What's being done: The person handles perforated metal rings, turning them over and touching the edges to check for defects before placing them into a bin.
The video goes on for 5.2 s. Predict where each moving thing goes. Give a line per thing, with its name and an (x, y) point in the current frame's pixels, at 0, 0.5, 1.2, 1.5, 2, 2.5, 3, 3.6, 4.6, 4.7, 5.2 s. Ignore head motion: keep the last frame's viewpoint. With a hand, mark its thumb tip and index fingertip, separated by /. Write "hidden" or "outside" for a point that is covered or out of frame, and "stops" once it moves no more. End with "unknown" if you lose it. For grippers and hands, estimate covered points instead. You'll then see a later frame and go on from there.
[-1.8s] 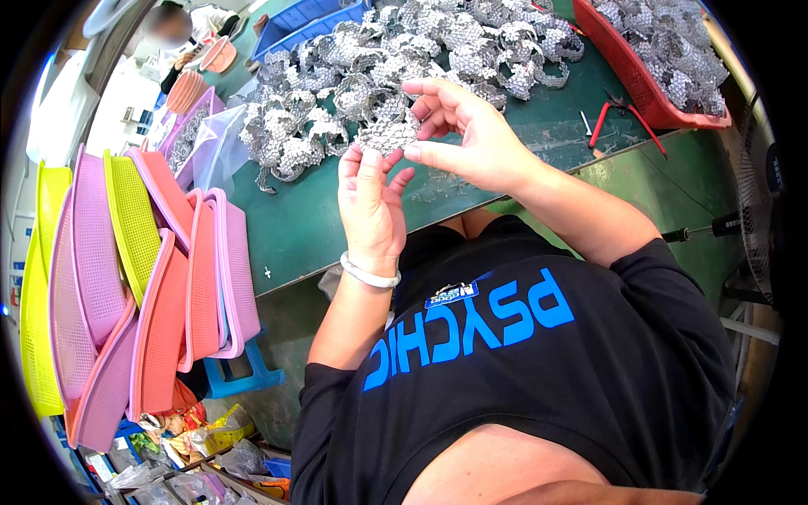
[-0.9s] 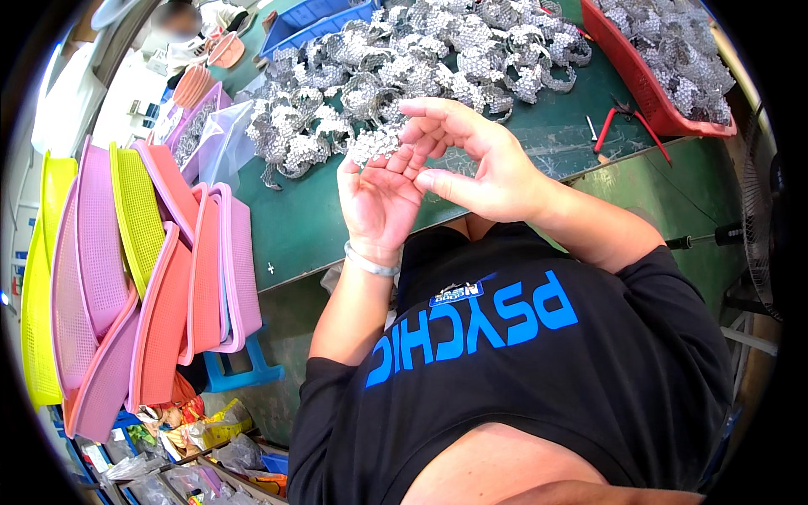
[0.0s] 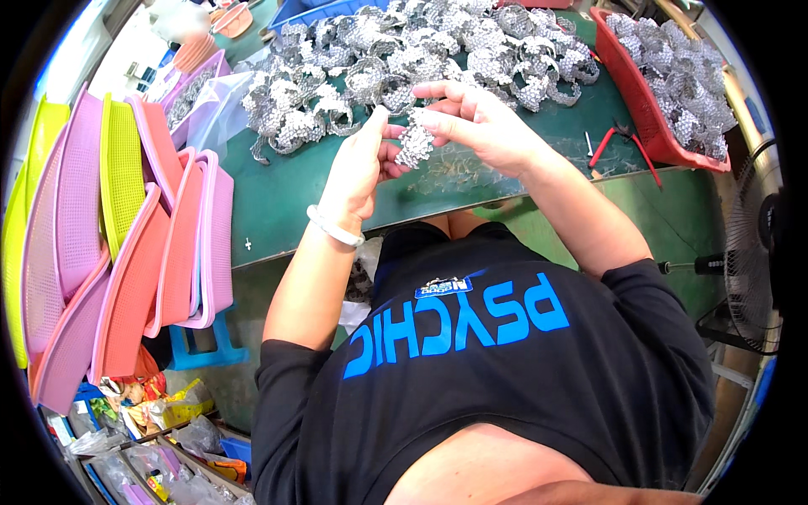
perforated silver metal ring: (415, 141) (409, 117) (411, 116) (413, 112) (411, 113) (410, 119) (415, 116) (422, 105) (416, 110) (416, 110) (410, 115)
left hand: (376, 109)/(405, 134) (411, 136)/(385, 114) (413, 138)/(382, 109) (413, 141)/(380, 108) (409, 142)/(373, 106) (406, 137)/(379, 111) (408, 137)/(381, 109) (411, 142)/(393, 123) (389, 133)/(391, 121) (385, 132)/(389, 120) (372, 128)/(388, 117)
right hand: (424, 121)/(412, 98) (432, 109)/(424, 86) (434, 118)/(425, 84) (436, 126)/(428, 79) (437, 128)/(427, 76) (435, 124)/(426, 82) (435, 124)/(429, 79) (435, 139)/(459, 59) (439, 140)/(458, 66) (440, 140)/(458, 67) (444, 137)/(454, 77)

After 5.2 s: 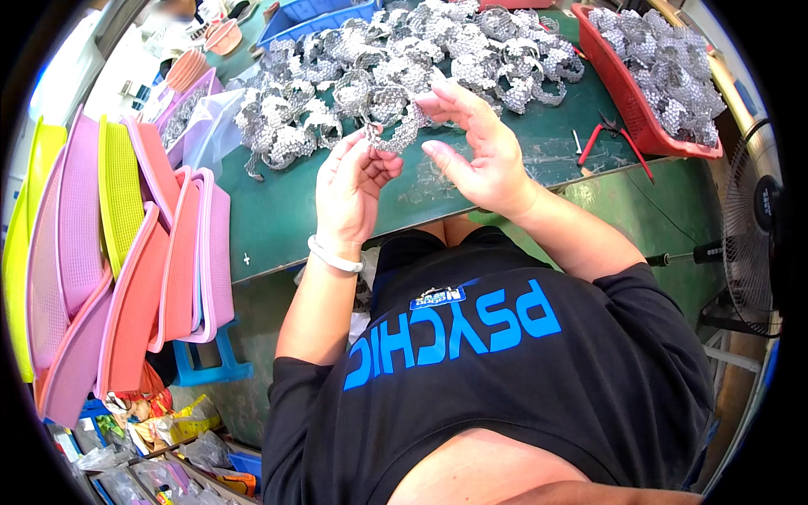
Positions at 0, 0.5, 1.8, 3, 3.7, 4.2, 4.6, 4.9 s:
perforated silver metal ring: (395, 126) (391, 123) (361, 150) (368, 152) (370, 148) (370, 140) (375, 139) (382, 141)
left hand: (360, 141)/(375, 129) (372, 140)/(373, 130) (333, 174)/(380, 132) (327, 174)/(385, 137) (329, 170)/(373, 149) (374, 171)/(364, 120) (391, 174)/(361, 115) (406, 173)/(351, 114)
right hand: (429, 146)/(435, 86) (431, 143)/(423, 93) (399, 223)/(372, 203) (407, 220)/(380, 208) (411, 209)/(389, 196) (428, 172)/(422, 133) (426, 171)/(425, 104) (427, 172)/(428, 102)

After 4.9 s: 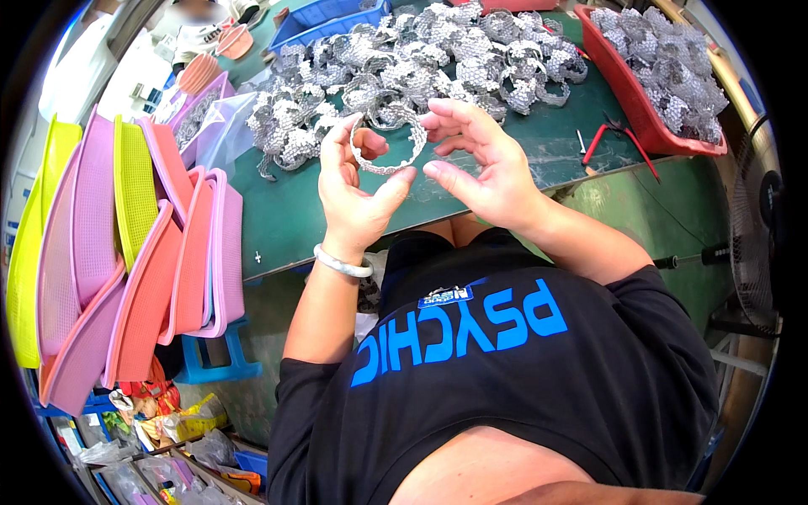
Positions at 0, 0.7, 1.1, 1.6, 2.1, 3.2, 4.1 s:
perforated silver metal ring: (388, 141) (407, 148) (422, 154) (432, 157) (434, 159) (398, 138) (406, 148)
left hand: (411, 173)/(358, 116) (428, 171)/(372, 121) (432, 179)/(394, 130) (436, 181)/(408, 134) (428, 183)/(412, 142) (360, 145)/(401, 132) (364, 144)/(414, 143)
right hand: (431, 171)/(431, 104) (451, 157)/(444, 101) (457, 140)/(448, 92) (457, 140)/(450, 90) (456, 139)/(448, 88) (434, 136)/(420, 86) (431, 131)/(389, 91)

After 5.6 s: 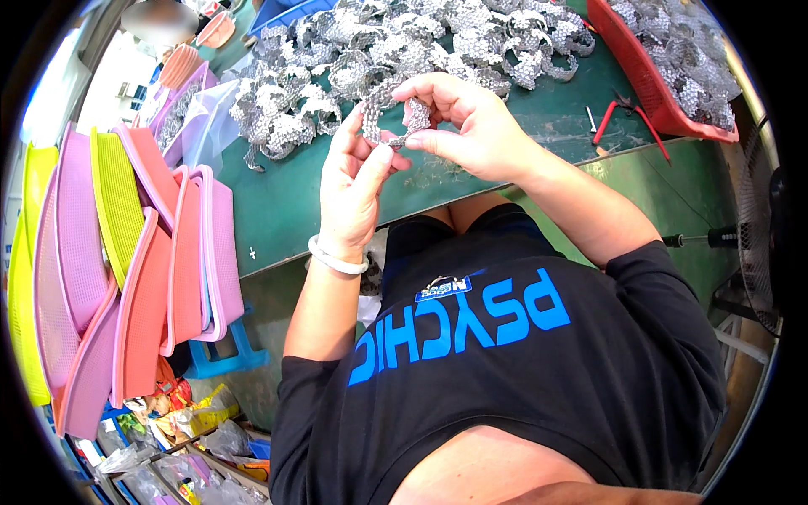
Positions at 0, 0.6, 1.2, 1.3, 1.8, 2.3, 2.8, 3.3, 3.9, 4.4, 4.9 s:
perforated silver metal ring: (395, 114) (398, 113) (400, 115) (399, 115) (399, 117) (397, 115) (398, 124) (400, 130) (401, 131) (398, 134) (392, 136)
left hand: (386, 148)/(364, 109) (391, 151)/(366, 105) (393, 148)/(368, 108) (393, 149)/(368, 109) (389, 147)/(372, 107) (389, 147)/(372, 115) (388, 145)/(372, 121) (387, 141)/(378, 127) (384, 141)/(376, 130) (384, 142)/(367, 123) (396, 149)/(365, 121)
right hand: (414, 141)/(394, 96) (418, 143)/(398, 99) (416, 147)/(398, 103) (417, 144)/(399, 101) (416, 150)/(406, 106) (409, 145)/(399, 106) (409, 144)/(400, 108) (411, 142)/(402, 108) (409, 140)/(404, 113) stops

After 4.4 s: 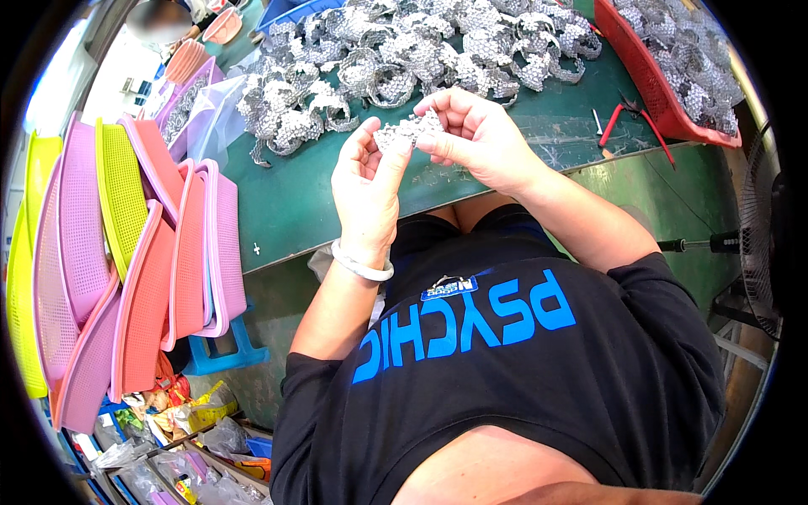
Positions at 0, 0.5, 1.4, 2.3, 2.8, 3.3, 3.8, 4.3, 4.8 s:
perforated silver metal ring: (408, 131) (403, 133) (400, 137) (418, 137) (419, 142) (421, 146) (417, 153) (421, 157) (424, 160)
left hand: (394, 139)/(377, 120) (406, 146)/(375, 118) (421, 157)/(376, 118) (434, 160)/(436, 134) (435, 162)/(395, 110) (439, 172)/(386, 117) (436, 181)/(380, 127) (435, 187)/(394, 135) (439, 188)/(400, 141)
right hand: (422, 140)/(415, 114) (424, 144)/(412, 114) (449, 138)/(432, 101) (454, 140)/(438, 103) (450, 142)/(436, 103) (448, 144)/(432, 108) (444, 146)/(419, 104) (442, 137)/(417, 97) (443, 139)/(420, 99)

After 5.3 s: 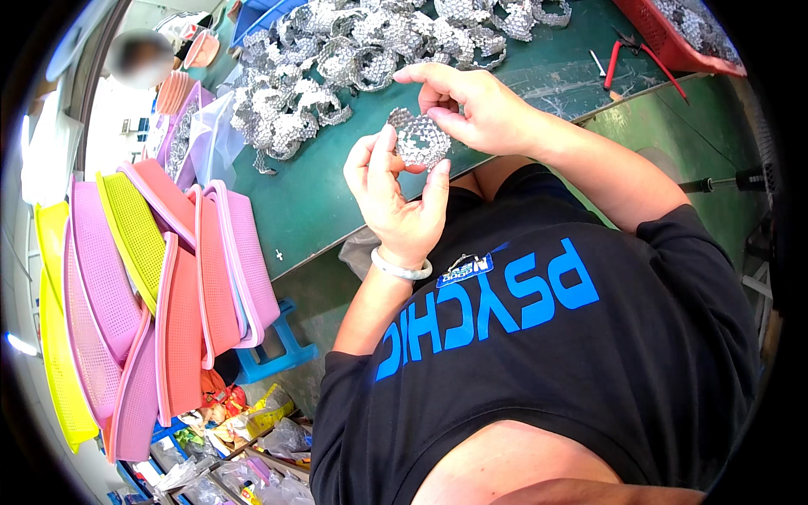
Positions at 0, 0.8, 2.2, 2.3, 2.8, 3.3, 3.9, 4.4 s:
left hand: (443, 164)/(388, 126) (441, 158)/(397, 125) (433, 165)/(404, 126) (432, 168)/(406, 131) (430, 176)/(408, 141) (433, 174)/(412, 142) (440, 172)/(420, 143) (439, 172)/(422, 146)
right hand: (437, 110)/(399, 75) (429, 137)/(390, 99) unknown

